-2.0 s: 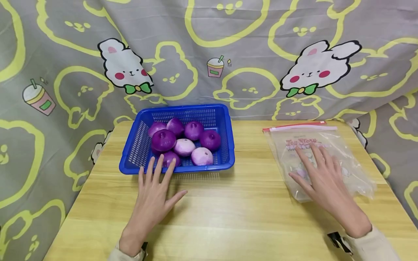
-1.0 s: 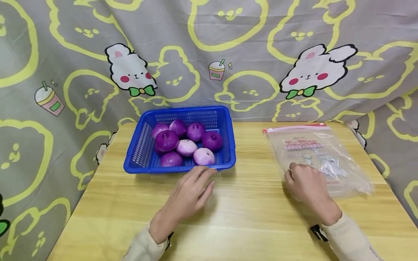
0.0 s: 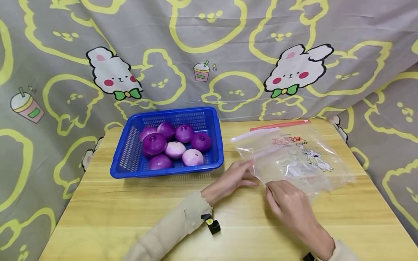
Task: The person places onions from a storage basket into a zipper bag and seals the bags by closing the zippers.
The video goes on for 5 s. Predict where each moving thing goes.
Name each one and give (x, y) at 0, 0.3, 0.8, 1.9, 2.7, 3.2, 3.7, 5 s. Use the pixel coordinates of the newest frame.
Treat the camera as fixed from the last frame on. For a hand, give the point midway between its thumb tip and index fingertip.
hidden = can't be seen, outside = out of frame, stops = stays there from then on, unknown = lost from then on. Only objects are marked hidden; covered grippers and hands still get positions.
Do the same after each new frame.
clear bag with pale pink zipper: (282, 161) (282, 164) (274, 173) (278, 179) (283, 180) (272, 186) (254, 182) (254, 144)
left hand: (258, 163) (259, 162) (254, 162) (265, 167) (268, 169) (245, 151) (237, 145) (227, 159)
right hand: (269, 189) (265, 194) (273, 169) (266, 128) (277, 136) (265, 154) (242, 189) (262, 144)

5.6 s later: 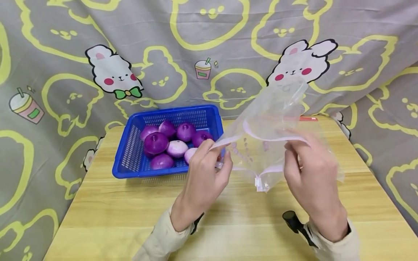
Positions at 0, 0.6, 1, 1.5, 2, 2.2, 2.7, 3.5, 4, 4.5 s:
clear bag with pale pink zipper: (265, 138) (260, 143) (265, 161) (261, 167) (266, 166) stops
left hand: (229, 152) (228, 155) (234, 158) (238, 160) (238, 162) (240, 162) (215, 147) (199, 148) (199, 154) (201, 155)
right hand: (286, 141) (297, 133) (291, 141) (258, 163) (273, 160) stops

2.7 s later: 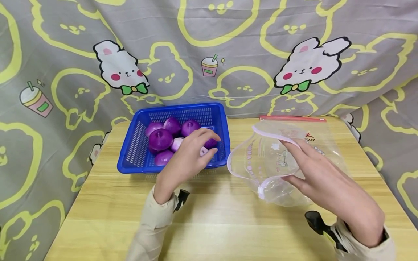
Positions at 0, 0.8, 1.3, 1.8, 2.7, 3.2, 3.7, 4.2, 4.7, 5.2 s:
clear bag with pale pink zipper: (273, 165) (272, 167) (272, 167) (273, 168) (274, 169) (275, 169) (275, 169) (273, 169) (272, 171) (267, 171)
pale purple onion: (201, 153) (201, 154) (201, 154) (202, 154) (201, 146) (203, 143) (205, 144) (212, 147) (225, 158) (233, 164)
left hand: (219, 146) (203, 146) (203, 152) (205, 154) (203, 146) (205, 144) (209, 144) (216, 148) (229, 160) (238, 167)
right hand: (280, 160) (280, 160) (279, 160) (280, 159) (281, 158) (281, 158) (280, 157) (278, 157) (274, 160) (270, 162)

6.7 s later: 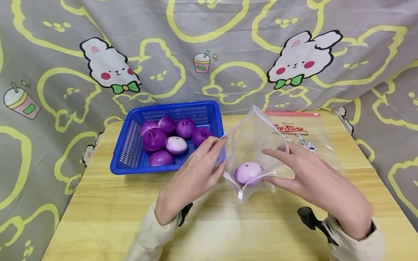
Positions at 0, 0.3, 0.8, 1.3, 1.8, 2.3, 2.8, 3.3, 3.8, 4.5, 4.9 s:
clear bag with pale pink zipper: (255, 154) (252, 151) (259, 147) (262, 160) (270, 170) (276, 174) (266, 159) (266, 153) (263, 153) (267, 155) (268, 156)
pale purple onion: (249, 174) (250, 175) (263, 169) (260, 186) (271, 190) (277, 191) (266, 181) (268, 174) (268, 174) (271, 174) (272, 176)
left hand: (227, 150) (224, 148) (222, 149) (239, 166) (238, 176) (236, 170) (232, 165) (215, 145) (188, 132) (171, 131) (166, 132)
right hand: (267, 165) (275, 153) (291, 156) (286, 167) (282, 169) (292, 158) (287, 144) (286, 144) (282, 146) stops

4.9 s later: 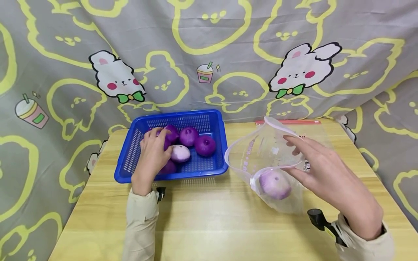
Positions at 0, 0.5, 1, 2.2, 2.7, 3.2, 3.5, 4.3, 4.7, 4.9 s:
clear bag with pale pink zipper: (271, 165) (271, 166) (271, 166) (271, 168) (271, 168) (270, 168) (269, 168) (263, 176) (263, 175) (261, 173)
pale purple onion: (275, 184) (275, 186) (275, 186) (276, 188) (276, 188) (275, 188) (273, 189) (265, 195) stops
dark purple onion: (160, 145) (157, 147) (158, 147) (159, 138) (164, 135) (182, 137) (198, 144) (232, 166) (233, 173) (252, 178)
left hand: (170, 140) (160, 145) (161, 143) (166, 135) (171, 133) (191, 137) (206, 143) (239, 165) (238, 170) (236, 169)
right hand: (285, 155) (284, 155) (284, 155) (283, 154) (283, 154) (283, 155) (282, 155) (271, 165) (269, 161) (271, 159)

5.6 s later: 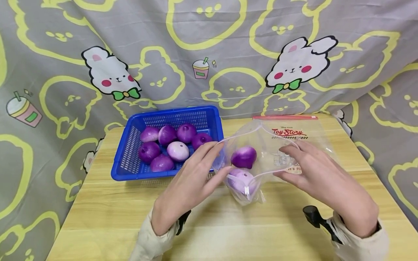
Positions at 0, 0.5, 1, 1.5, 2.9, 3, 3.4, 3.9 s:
clear bag with pale pink zipper: (255, 159) (250, 167) (262, 156) (266, 156) (258, 163) stops
pale purple onion: (241, 181) (245, 187) (260, 177) (271, 177) (266, 182) stops
dark purple onion: (244, 157) (249, 163) (267, 153) (278, 151) (267, 157) stops
left hand: (229, 155) (216, 149) (221, 149) (195, 134) (181, 149) (182, 150) (181, 148) (179, 144)
right hand: (279, 163) (285, 164) (288, 150) (290, 146) (277, 153) stops

